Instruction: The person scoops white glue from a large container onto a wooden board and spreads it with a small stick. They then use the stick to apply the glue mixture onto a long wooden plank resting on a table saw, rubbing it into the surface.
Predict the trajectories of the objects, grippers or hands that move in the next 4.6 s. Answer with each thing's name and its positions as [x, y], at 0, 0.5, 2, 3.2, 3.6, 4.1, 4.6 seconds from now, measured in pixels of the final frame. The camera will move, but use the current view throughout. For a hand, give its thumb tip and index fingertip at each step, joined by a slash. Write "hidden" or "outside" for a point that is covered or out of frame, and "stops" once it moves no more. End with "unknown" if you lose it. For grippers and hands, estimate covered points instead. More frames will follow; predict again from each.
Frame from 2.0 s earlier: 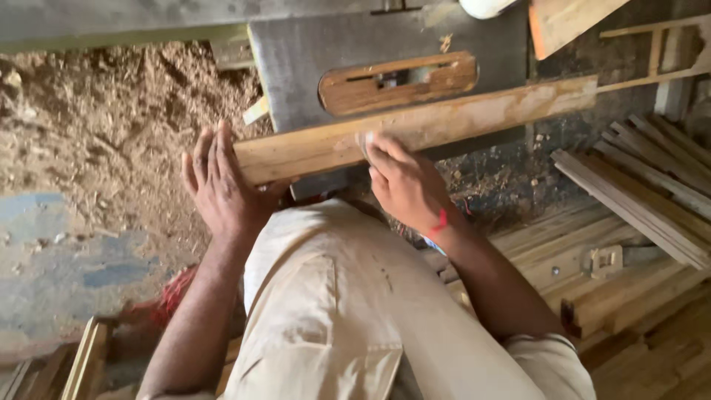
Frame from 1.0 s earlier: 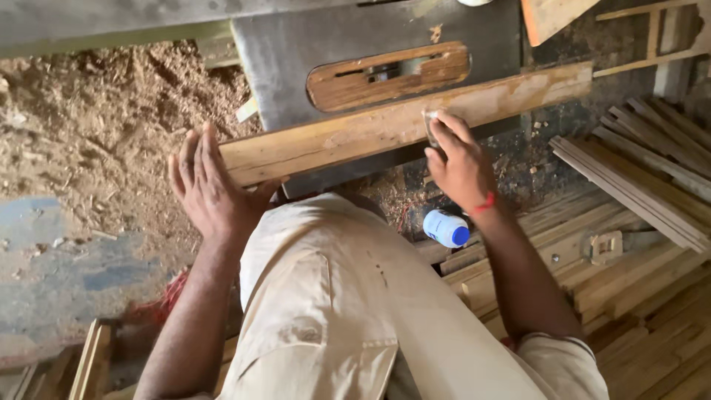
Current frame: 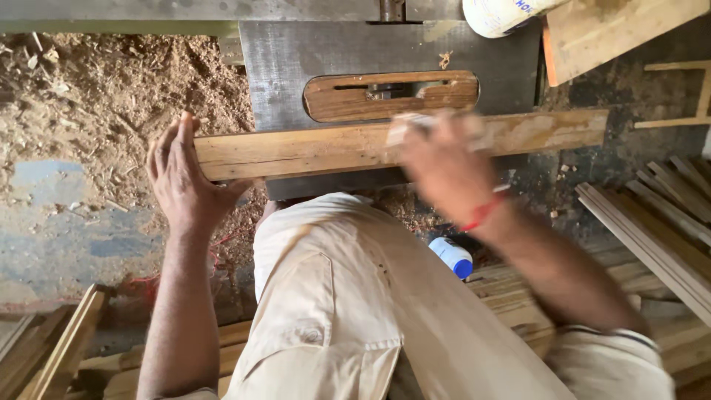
long wooden plank: [391, 146] [408, 146] [425, 117] [398, 115] [395, 117] [399, 115] [402, 116]
small flat white spreader stick: [413, 127] [502, 143] [416, 155] [426, 129] [412, 168] [402, 175] [386, 140]
left hand: [258, 175]/[183, 117] [252, 178]/[194, 126] [258, 157]/[215, 104] [246, 158]/[208, 100] stops
right hand: [406, 155]/[399, 139] [497, 175]/[495, 161] [405, 169]/[420, 148] [423, 134]/[424, 124] [416, 171]/[399, 153] [409, 174]/[411, 157] [368, 160]/[379, 132]

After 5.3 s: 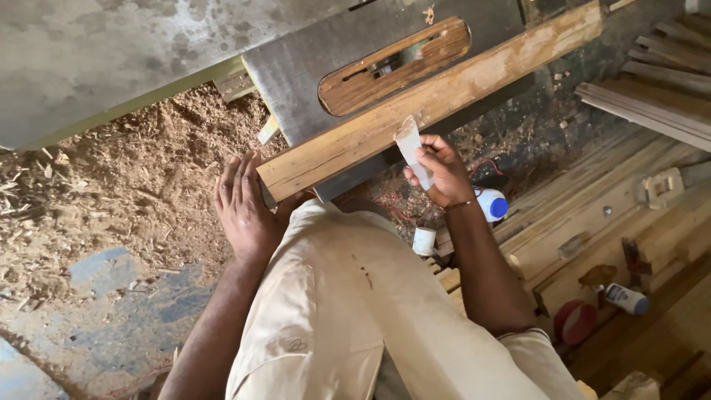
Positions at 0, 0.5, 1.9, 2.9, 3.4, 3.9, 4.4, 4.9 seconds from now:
long wooden plank: [427, 103] [424, 104] [417, 105] [426, 103] [433, 107] [447, 112] [452, 120] [420, 113]
small flat white spreader stick: [413, 152] [438, 142] [411, 144] [410, 131] [428, 185] [444, 180] [415, 182] [347, 193]
left hand: [304, 193]/[255, 156] [302, 194]/[255, 157] [302, 196]/[254, 159] [307, 202]/[253, 162] [334, 212]/[328, 185] [329, 181]/[284, 131] [313, 213]/[246, 186] [301, 208]/[246, 159]
right hand: [419, 152]/[416, 142] [437, 158]/[438, 137] [409, 159]/[404, 131] [411, 143]/[410, 128] [430, 199]/[424, 175] [453, 193]/[443, 170] [423, 195]/[408, 167] [360, 204]/[344, 178]

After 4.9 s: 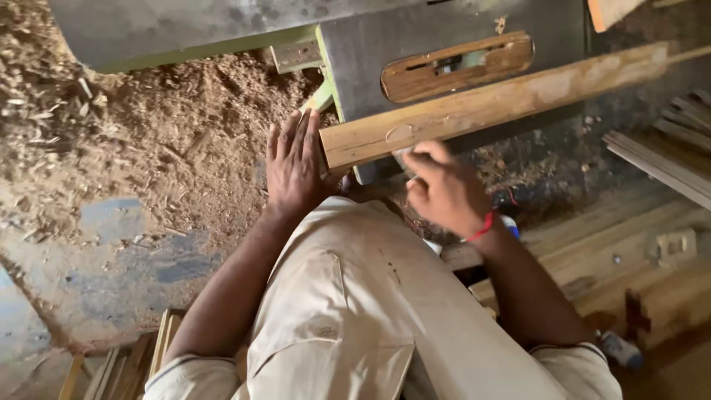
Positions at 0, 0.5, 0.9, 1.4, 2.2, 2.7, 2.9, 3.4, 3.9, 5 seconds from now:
small flat white spreader stick: [404, 162] [424, 134] [419, 132] [368, 143] [345, 160] [336, 156] [347, 147] [351, 159] [338, 151] [334, 149]
left hand: [346, 172]/[310, 110] [346, 165]/[314, 107] [348, 164]/[316, 106] [348, 164]/[316, 106] [336, 153]/[321, 106] [339, 147]/[322, 101] [347, 160]/[320, 101] [345, 163]/[318, 105] [347, 164]/[317, 106] [333, 152]/[314, 106]
right hand: [414, 176]/[405, 146] [428, 149]/[418, 126] [428, 151]/[420, 125] [381, 167]/[373, 141] [348, 182]/[340, 148] [345, 177]/[339, 147] [354, 169]/[345, 139] [357, 181]/[346, 149] [356, 180]/[343, 151] [324, 180]/[341, 164]

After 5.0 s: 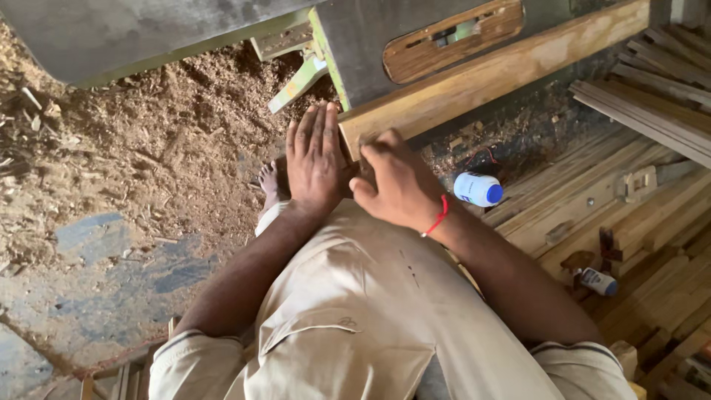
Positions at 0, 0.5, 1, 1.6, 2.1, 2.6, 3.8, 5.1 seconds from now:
long wooden plank: [491, 74] [486, 82] [482, 76] [489, 83] [483, 76] [490, 83] [476, 80] [408, 128]
small flat white spreader stick: [363, 150] [358, 172] [363, 141] [350, 144] [379, 128] [353, 148] [431, 140] hidden
left hand: [346, 147]/[326, 104] [347, 175]/[299, 115] [348, 176]/[299, 114] [344, 173]/[300, 112] [347, 178]/[289, 116] [340, 177]/[289, 122] [338, 184]/[291, 125] [288, 230]/[255, 235]
right hand: [359, 182]/[372, 164] [366, 188]/[363, 157] [378, 172]/[366, 141] [365, 165]/[353, 132] [389, 157]/[376, 131] [352, 168]/[352, 142] [442, 152]/[425, 129] unknown

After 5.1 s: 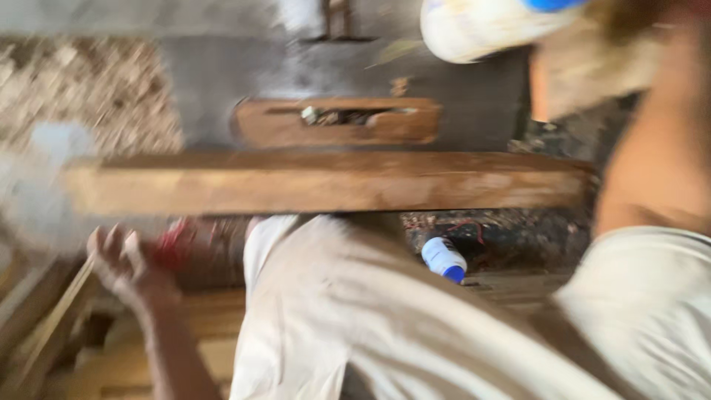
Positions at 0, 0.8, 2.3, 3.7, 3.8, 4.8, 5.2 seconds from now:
long wooden plank: [339, 183] [397, 169] [405, 160] [413, 159] [407, 157] [403, 150] [409, 149]
small flat white spreader stick: hidden hidden [228, 220] [135, 209] [154, 205] [354, 240] [330, 203]
left hand: [132, 241]/[98, 233] [138, 162]/[132, 144] [148, 153]/[157, 142] [145, 152]/[156, 142] [140, 151]/[149, 141] [133, 145]/[144, 140] [138, 143]/[149, 139]

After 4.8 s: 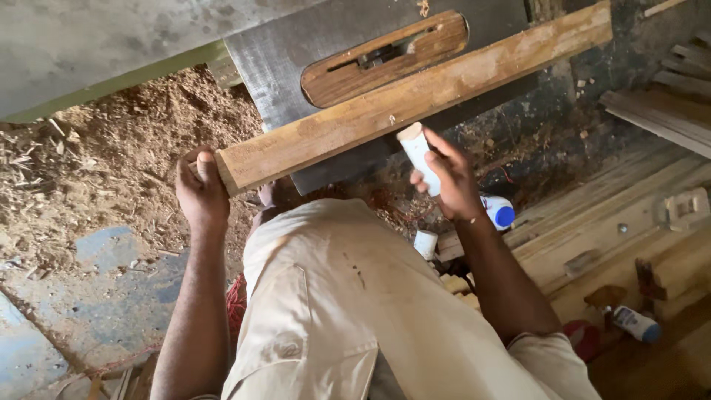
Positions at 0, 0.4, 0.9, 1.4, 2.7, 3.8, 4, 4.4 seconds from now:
long wooden plank: [416, 98] [420, 96] [402, 96] [383, 89] [360, 140] [360, 146] [354, 156] [350, 156]
small flat white spreader stick: [421, 159] [394, 128] [414, 112] [374, 118] [436, 59] [435, 89] [471, 60] [463, 52]
left hand: [204, 157]/[207, 156] [207, 156]/[210, 155] [203, 155]/[205, 146] [198, 147]/[199, 137] [133, 163]/[134, 160] [129, 168]/[125, 170] [123, 172]/[126, 177] [122, 180]/[132, 183]
right hand: [426, 156]/[420, 134] [385, 151]/[391, 123] [408, 122]/[413, 103] [370, 128]/[369, 120] [448, 66]/[421, 55] [456, 88]/[442, 84] [483, 71]/[467, 79] [469, 61]/[454, 67]

